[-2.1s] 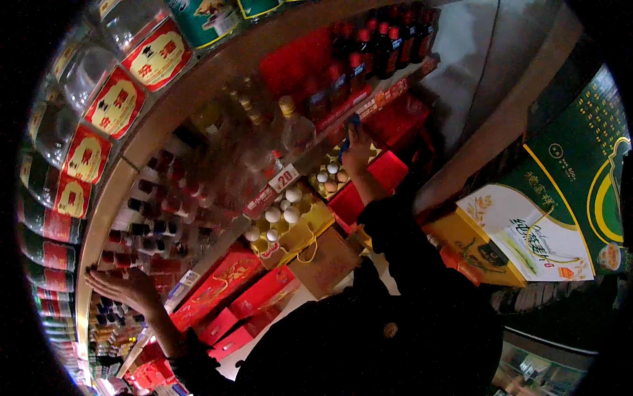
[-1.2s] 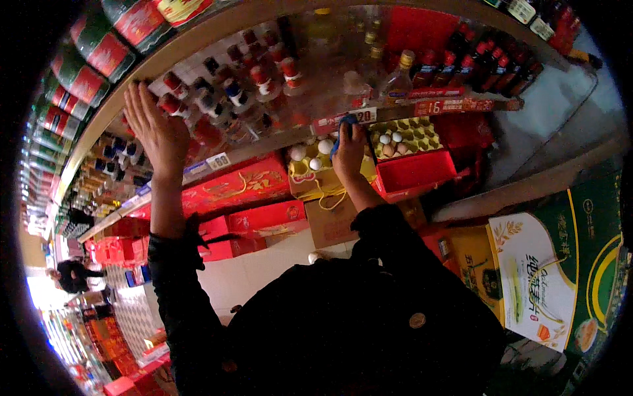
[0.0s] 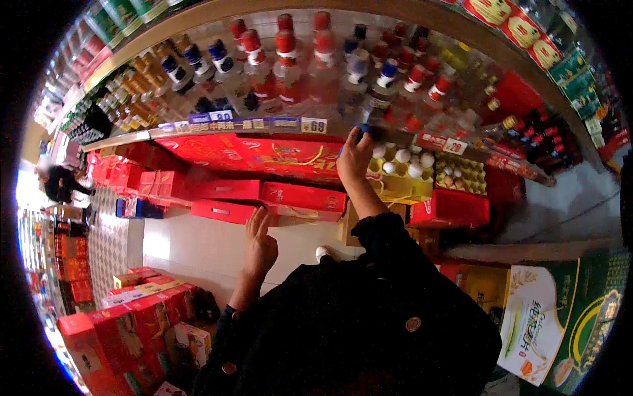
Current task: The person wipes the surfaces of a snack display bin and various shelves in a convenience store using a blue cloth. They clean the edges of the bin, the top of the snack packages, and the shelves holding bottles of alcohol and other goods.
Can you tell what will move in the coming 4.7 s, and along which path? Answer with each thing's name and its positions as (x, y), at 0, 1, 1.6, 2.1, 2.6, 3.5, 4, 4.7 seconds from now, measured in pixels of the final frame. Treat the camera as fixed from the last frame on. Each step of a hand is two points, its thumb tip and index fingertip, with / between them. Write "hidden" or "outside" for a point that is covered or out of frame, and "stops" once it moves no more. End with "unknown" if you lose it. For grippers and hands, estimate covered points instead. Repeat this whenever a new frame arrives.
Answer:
blue cloth: (361, 131) (323, 199) (382, 133) (339, 131) (321, 126) (270, 120) (227, 120) (187, 123)
left hand: (265, 237)/(269, 215) (320, 200)/(325, 191) (303, 235)/(300, 226) (286, 233)/(285, 223) (273, 234)/(273, 226) (264, 243)/(262, 234) (246, 252)/(243, 244) (213, 259)/(212, 253)
right hand: (349, 144)/(360, 128) (328, 207)/(321, 182) (388, 144)/(382, 125) (346, 143)/(339, 127) (330, 143)/(318, 132) (277, 140)/(268, 127) (235, 138)/(226, 128) (194, 139)/(186, 129)

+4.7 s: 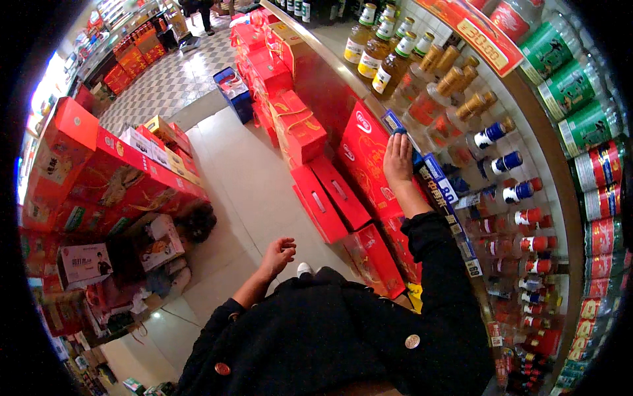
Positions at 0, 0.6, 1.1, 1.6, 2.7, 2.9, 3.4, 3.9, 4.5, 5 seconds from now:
blue cloth: (401, 133) (381, 114) (383, 115) (360, 87) (308, 33) (299, 27) (277, 12) (274, 11) (248, 7) (230, 24)
left hand: (293, 249)/(293, 240) (266, 212)/(265, 205) (273, 166)/(274, 161) (266, 155)/(269, 150) (216, 109)/(219, 107) (211, 100)/(214, 99) (209, 76)/(211, 75) (213, 68)/(216, 68) (222, 35)/(226, 37) (227, 23)/(229, 22)
right hand: (390, 151)/(394, 136) (360, 109)/(364, 96) (358, 108)/(359, 105) (354, 97)/(358, 88) (296, 39)/(299, 30) (286, 30)/(289, 23) (264, 16)/(268, 9) (261, 14)/(265, 7) (249, 9)/(251, 1) (229, 21)/(237, 20)

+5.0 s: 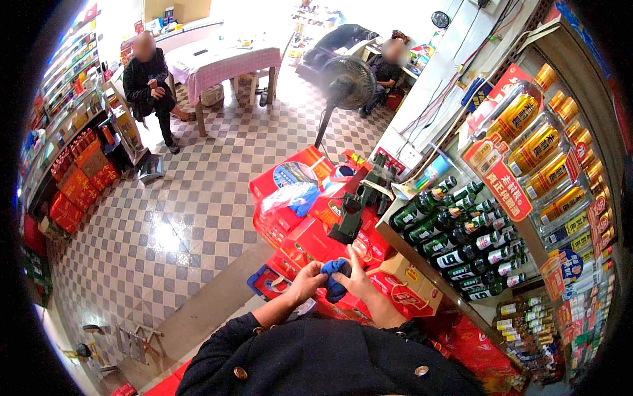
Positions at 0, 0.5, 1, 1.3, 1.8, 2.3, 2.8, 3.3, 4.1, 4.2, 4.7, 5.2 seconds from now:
blue cloth: (335, 276) (322, 281) (318, 287) (324, 286) (322, 288) (322, 287) (329, 281) (325, 280) (322, 270) (323, 273) (325, 280) (316, 275)
left hand: (328, 274)/(328, 268) (315, 272)/(307, 263) (307, 283)/(309, 273) (312, 283)/(320, 268) (313, 281)/(316, 272) (309, 281)/(318, 264) (318, 277)/(321, 265) (314, 271)/(321, 255) (320, 260)/(321, 250) (321, 265)/(319, 250) (320, 269)/(320, 246) (317, 261)/(315, 250)
right hand: (334, 272)/(339, 260) (325, 276)/(328, 268) (318, 283)/(321, 274) (325, 289)/(327, 280) (327, 290)/(330, 280) (334, 287)/(328, 277) (334, 279)/(337, 273) (330, 276)/(333, 267) (323, 266)/(323, 255) (326, 263)/(322, 256) (325, 259)/(320, 258) (318, 267)/(318, 257)

